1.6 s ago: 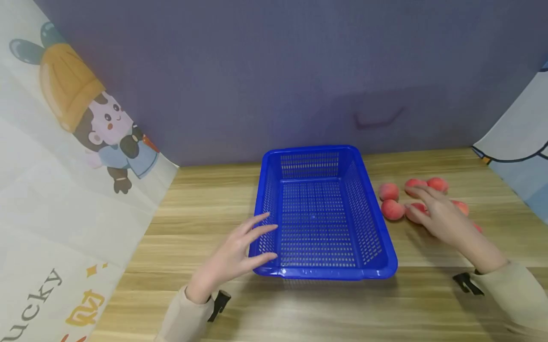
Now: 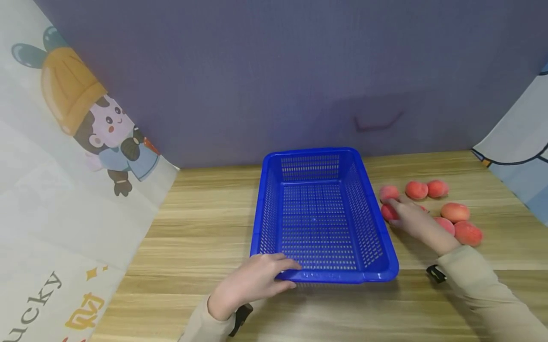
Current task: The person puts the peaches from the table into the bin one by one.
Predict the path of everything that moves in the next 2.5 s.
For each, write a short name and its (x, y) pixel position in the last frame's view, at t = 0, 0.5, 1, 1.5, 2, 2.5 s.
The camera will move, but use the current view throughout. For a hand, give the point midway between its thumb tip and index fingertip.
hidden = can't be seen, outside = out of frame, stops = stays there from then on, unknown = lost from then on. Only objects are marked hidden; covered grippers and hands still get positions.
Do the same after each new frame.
pink-red peach: (391, 212) (394, 206) (398, 182) (373, 155) (331, 151) (308, 148)
left hand: (301, 281) (299, 281) (299, 281) (299, 280) (299, 280) (314, 261)
right hand: (395, 211) (395, 207) (401, 183) (374, 157) (333, 152) (309, 148)

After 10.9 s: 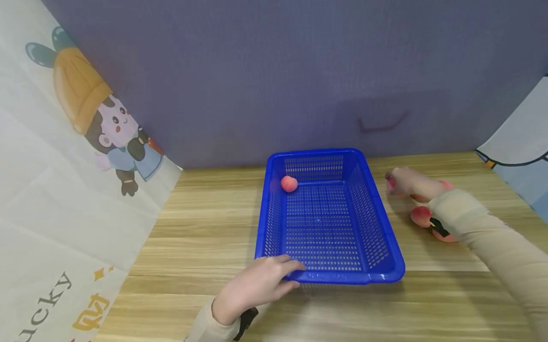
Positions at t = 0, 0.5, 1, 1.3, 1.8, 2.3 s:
pink-red peach: (392, 184) (392, 173) (393, 161) (383, 155) (356, 153) (332, 156)

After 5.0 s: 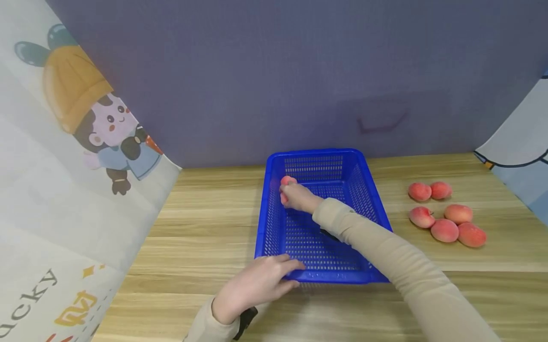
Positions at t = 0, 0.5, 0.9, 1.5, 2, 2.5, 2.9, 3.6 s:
right hand: (287, 199) (285, 201) (285, 204) (285, 204) (284, 200) (284, 192) (289, 186) (296, 186)

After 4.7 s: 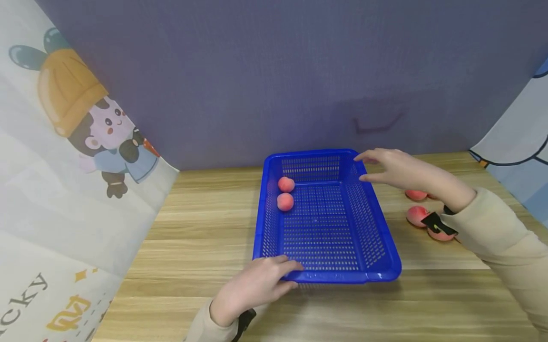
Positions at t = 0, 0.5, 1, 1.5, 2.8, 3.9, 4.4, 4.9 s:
pink-red peach: (418, 216) (418, 216) (418, 216) (418, 216) (415, 214) (413, 207) (414, 199) (414, 192)

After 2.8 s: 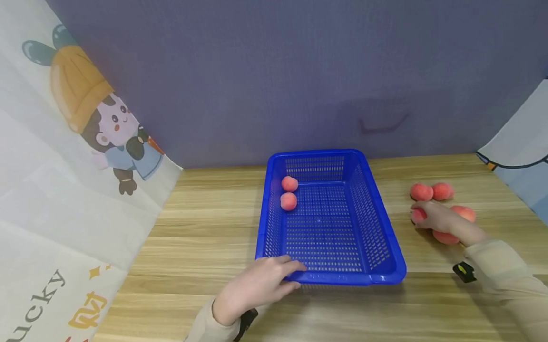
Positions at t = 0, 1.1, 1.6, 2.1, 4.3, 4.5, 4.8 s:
pink-red peach: (420, 216) (418, 208) (420, 200) (419, 193) (333, 177) (324, 178) (319, 182)
right hand: (418, 221) (416, 208) (419, 203) (416, 196) (333, 179) (325, 180) (319, 185)

